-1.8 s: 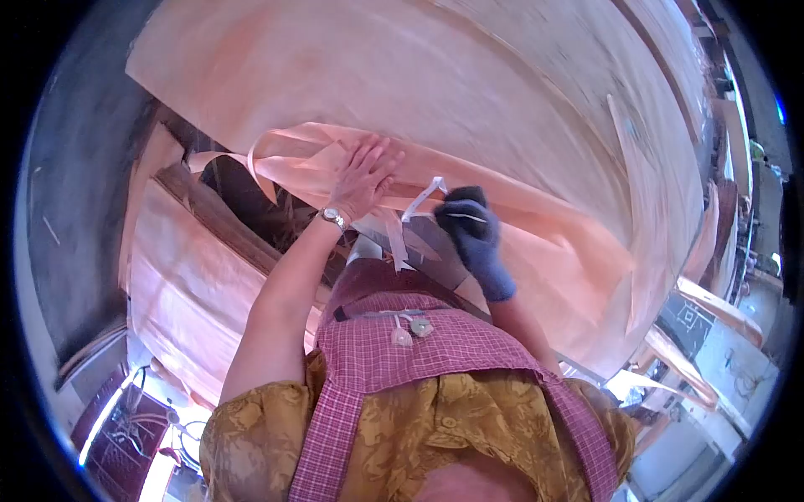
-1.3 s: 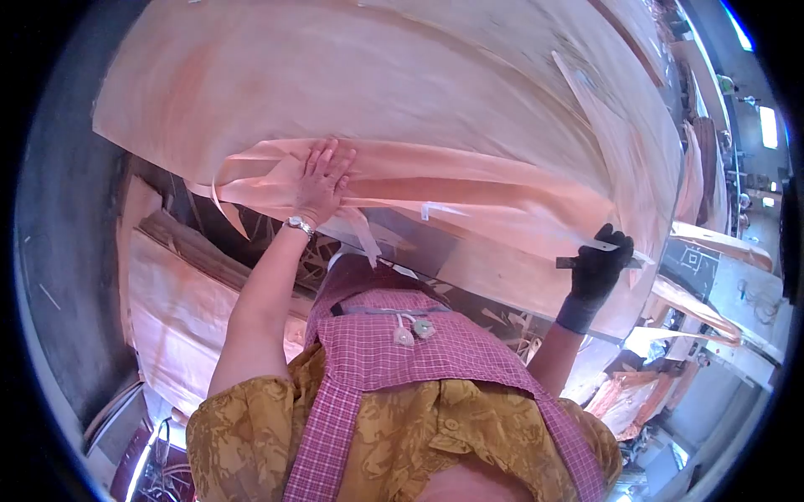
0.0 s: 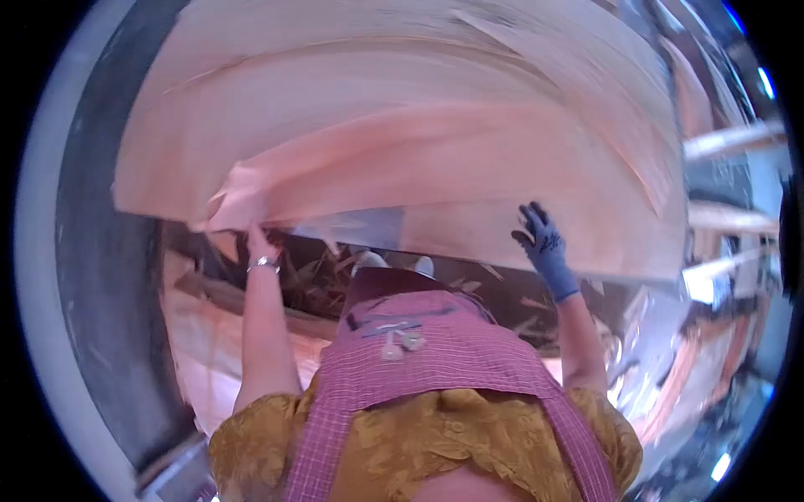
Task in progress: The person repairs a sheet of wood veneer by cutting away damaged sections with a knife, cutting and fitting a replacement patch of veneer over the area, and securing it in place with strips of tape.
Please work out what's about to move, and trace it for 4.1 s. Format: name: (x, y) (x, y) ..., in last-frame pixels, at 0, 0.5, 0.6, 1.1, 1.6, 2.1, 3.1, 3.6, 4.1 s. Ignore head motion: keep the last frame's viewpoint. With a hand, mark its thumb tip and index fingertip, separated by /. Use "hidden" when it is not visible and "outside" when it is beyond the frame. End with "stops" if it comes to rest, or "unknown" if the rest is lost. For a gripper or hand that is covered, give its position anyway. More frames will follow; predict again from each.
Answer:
long pink veneer strip: (396, 157) (369, 160) (371, 158) (342, 117) (366, 183) (359, 184) (344, 191) (347, 188) (300, 182)
metal knife: hidden hidden hidden hidden (502, 238) (503, 259) (494, 265) hidden hidden
left hand: (251, 216)/(263, 220) (215, 201)/(213, 208) (214, 195)/(210, 204) (187, 123)/(190, 124) (231, 188)/(234, 190) (232, 202)/(234, 210) (235, 208)/(234, 213) (237, 210)/(229, 222) (231, 211)/(224, 208)
right hand: (515, 237)/(524, 209) (507, 189)/(508, 183) (513, 166)/(514, 161) (573, 142)/(575, 129) (509, 242)/(506, 230) (508, 264)/(498, 249) (501, 264)/(494, 247) (499, 262)/(502, 239) (282, 221)/(280, 211)

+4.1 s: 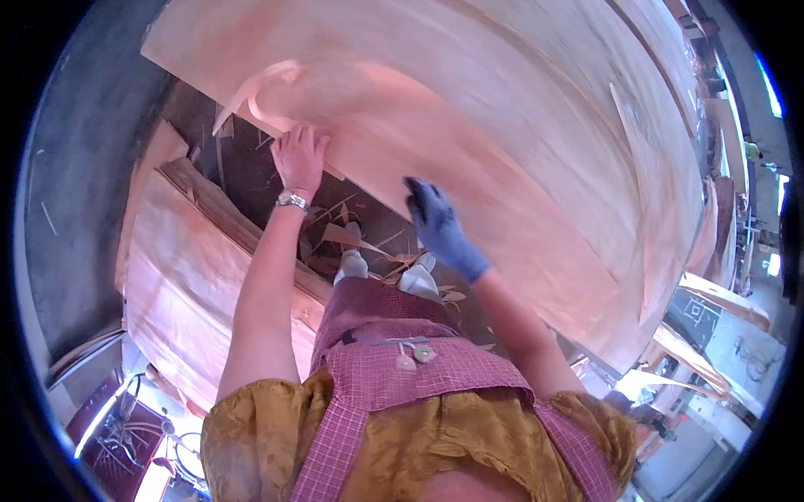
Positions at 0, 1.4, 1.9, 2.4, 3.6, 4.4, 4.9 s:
long pink veneer strip: (433, 157) (462, 162) (462, 162) (462, 162) (530, 198) (481, 119) (473, 68)
metal knife: hidden (366, 125) (487, 171) (528, 226) hidden (508, 218) (509, 218)
left hand: (322, 137)/(315, 127) (360, 137)/(351, 93) (397, 158)/(407, 116) (492, 237)/(510, 202) (496, 240)/(515, 196) (422, 164)/(436, 139) outside
right hand: (414, 200)/(413, 184) (382, 129)/(375, 122) (501, 180)/(501, 173) (531, 239)/(534, 233) (576, 291)/(580, 290) (508, 224)/(517, 220) (510, 222)/(521, 218)

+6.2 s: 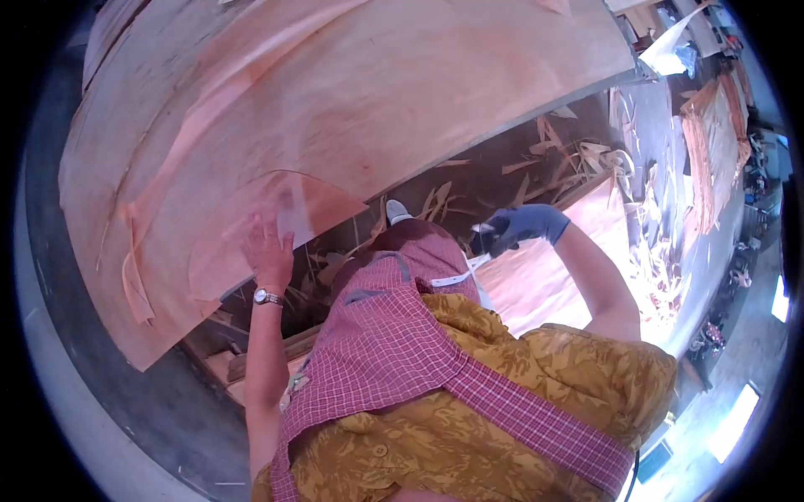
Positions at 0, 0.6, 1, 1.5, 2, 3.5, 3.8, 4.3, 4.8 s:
curved veneer patch: (270, 226) (267, 223) (270, 221) (267, 222) (269, 222) (261, 223) (258, 222) (243, 235) (251, 231)
metal knife: (484, 230) (467, 161) (392, 187) (406, 186) (412, 199) (400, 223) (279, 218) (219, 200) (253, 203)
white tape strip: (467, 270) (433, 160) (353, 189) (369, 185) (371, 190) (372, 211) (265, 224) (210, 211) (268, 242)
left hand: (288, 235)/(270, 206) (332, 246)/(317, 212) (351, 244)/(331, 206) (337, 227)/(315, 183) (335, 219)/(310, 178) (328, 215)/(347, 195) (256, 244)/(236, 219) (216, 242)/(200, 219) (220, 226)/(215, 207)
right hand: (494, 247)/(486, 236) (456, 171)/(454, 169) (377, 204)/(375, 201) (381, 197)/(379, 192) (386, 204)/(382, 198) (391, 227)/(396, 220) (274, 233)/(280, 227) (213, 213)/(218, 216) (254, 218)/(264, 212)

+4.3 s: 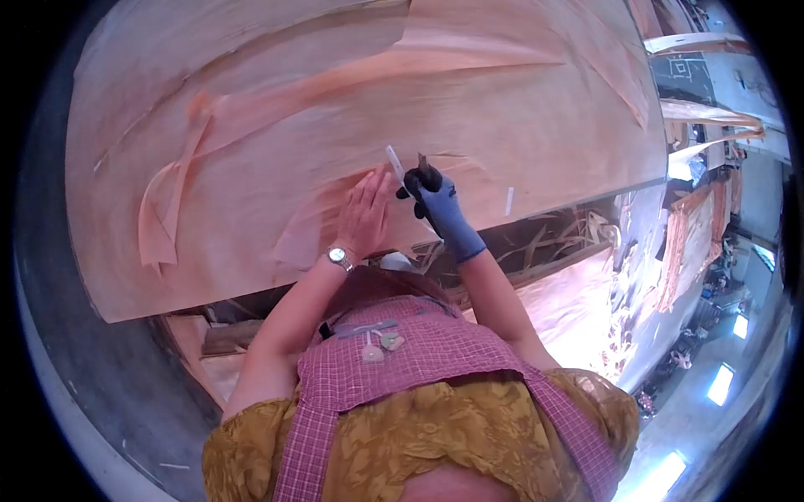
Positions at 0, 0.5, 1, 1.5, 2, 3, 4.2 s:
metal knife: (423, 166) (443, 184) (410, 265) (330, 249) (358, 293) (367, 290) (301, 222)
white tape strip: (400, 171) (441, 225) (441, 286) (324, 253) (358, 297) (364, 292) (306, 228)
left hand: (386, 207)/(389, 173) (390, 191)/(401, 168) (350, 251)/(335, 228) (288, 275)/(262, 268) (285, 267)/(269, 267) (276, 253)/(265, 256) (282, 259)/(269, 244)
right hand: (409, 176)/(407, 181) (440, 200)/(448, 198) (411, 276)/(408, 260) (320, 275)/(319, 272) (353, 319)/(349, 314) (361, 314)/(357, 307) (296, 240)/(299, 238)

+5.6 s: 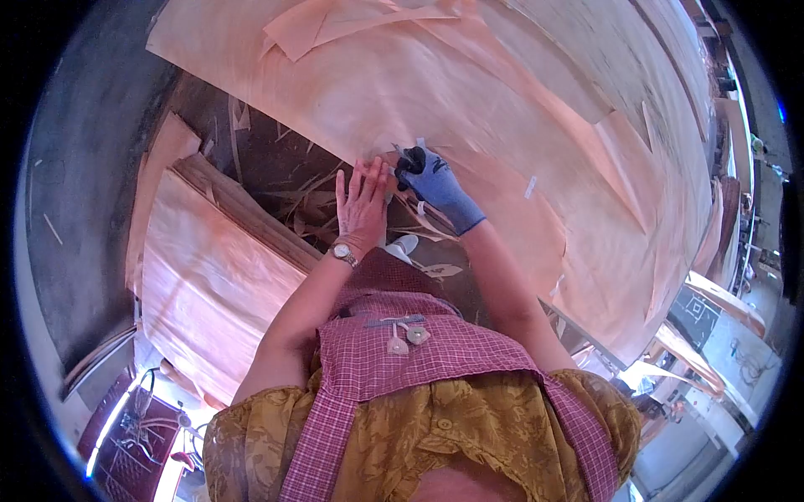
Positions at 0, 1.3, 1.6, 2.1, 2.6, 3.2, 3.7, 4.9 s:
curved veneer patch: (492, 216) (492, 216) (492, 216) (495, 209) (510, 207) (517, 214) (517, 211) (410, 166)
metal knife: (404, 156) (515, 169) (455, 173) (514, 232) (548, 218) (554, 229) (539, 231) (368, 212)
white tape strip: (421, 208) hidden (445, 244) (419, 361) stops
ragged veneer scrap: hidden hidden hidden hidden (488, 231) (462, 233) (464, 248) (270, 173)
large veneer sheet: (534, 56) (534, 56) (534, 56) (541, 73) (543, 77) (555, 73) (541, 63) (485, 42)
left hand: (381, 199)/(386, 164) (480, 179)/(500, 164) (518, 103)/(531, 87) (388, 180)/(404, 131) (420, 244)/(456, 213) (455, 225)/(480, 202) (455, 238)/(470, 231) (249, 139)/(259, 150)
right hand: (399, 172)/(408, 157) (511, 178)/(510, 177) (448, 189)/(460, 169) (509, 241)/(518, 232) (546, 230)/(553, 227) (554, 236)/(560, 237) (541, 240)/(546, 240) (361, 219)/(374, 215)

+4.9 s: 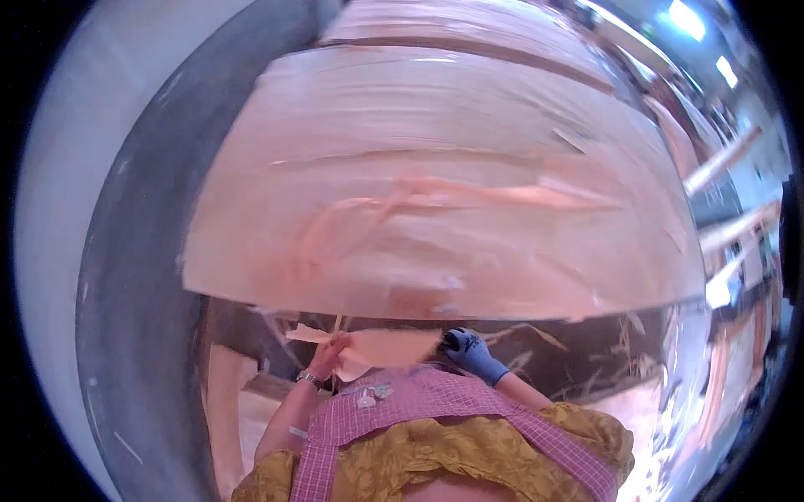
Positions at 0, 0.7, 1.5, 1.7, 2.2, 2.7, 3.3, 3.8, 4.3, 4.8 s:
metal knife: (445, 341) (198, 290) (200, 214) (197, 179) (217, 106) (239, 54) (282, 49) (275, 48) (263, 57) (287, 51)
white tape strip: (299, 433) (299, 433) (299, 433) (299, 433) (299, 433) (238, 49) (283, 50) (283, 49) (275, 58) (299, 52)
ragged veneer scrap: (371, 349) (149, 300) (174, 209) (180, 185) hidden hidden hidden hidden hidden hidden
thin veneer sliver: hidden hidden hidden hidden (354, 49) (354, 49) (357, 40) (346, 29) hidden hidden
left hand: (343, 334)/(350, 340) (148, 297)/(153, 303) (163, 210)/(166, 208) (177, 181)/(183, 167) (238, 52)/(242, 58) (293, 37)/(297, 40) (344, 43)/(348, 44) (328, 50)/(342, 44) (322, 57)/(334, 52) (313, 62)/(314, 63)
right hand: (443, 348)/(449, 341) (196, 297)/(200, 293) (195, 213)/(202, 220) (194, 175)/(199, 181) (196, 81)/(201, 79) (234, 55)/(235, 57) (279, 49)/(280, 52) (279, 47)/(279, 51) (269, 55)/(270, 58) (294, 49)/(297, 54)

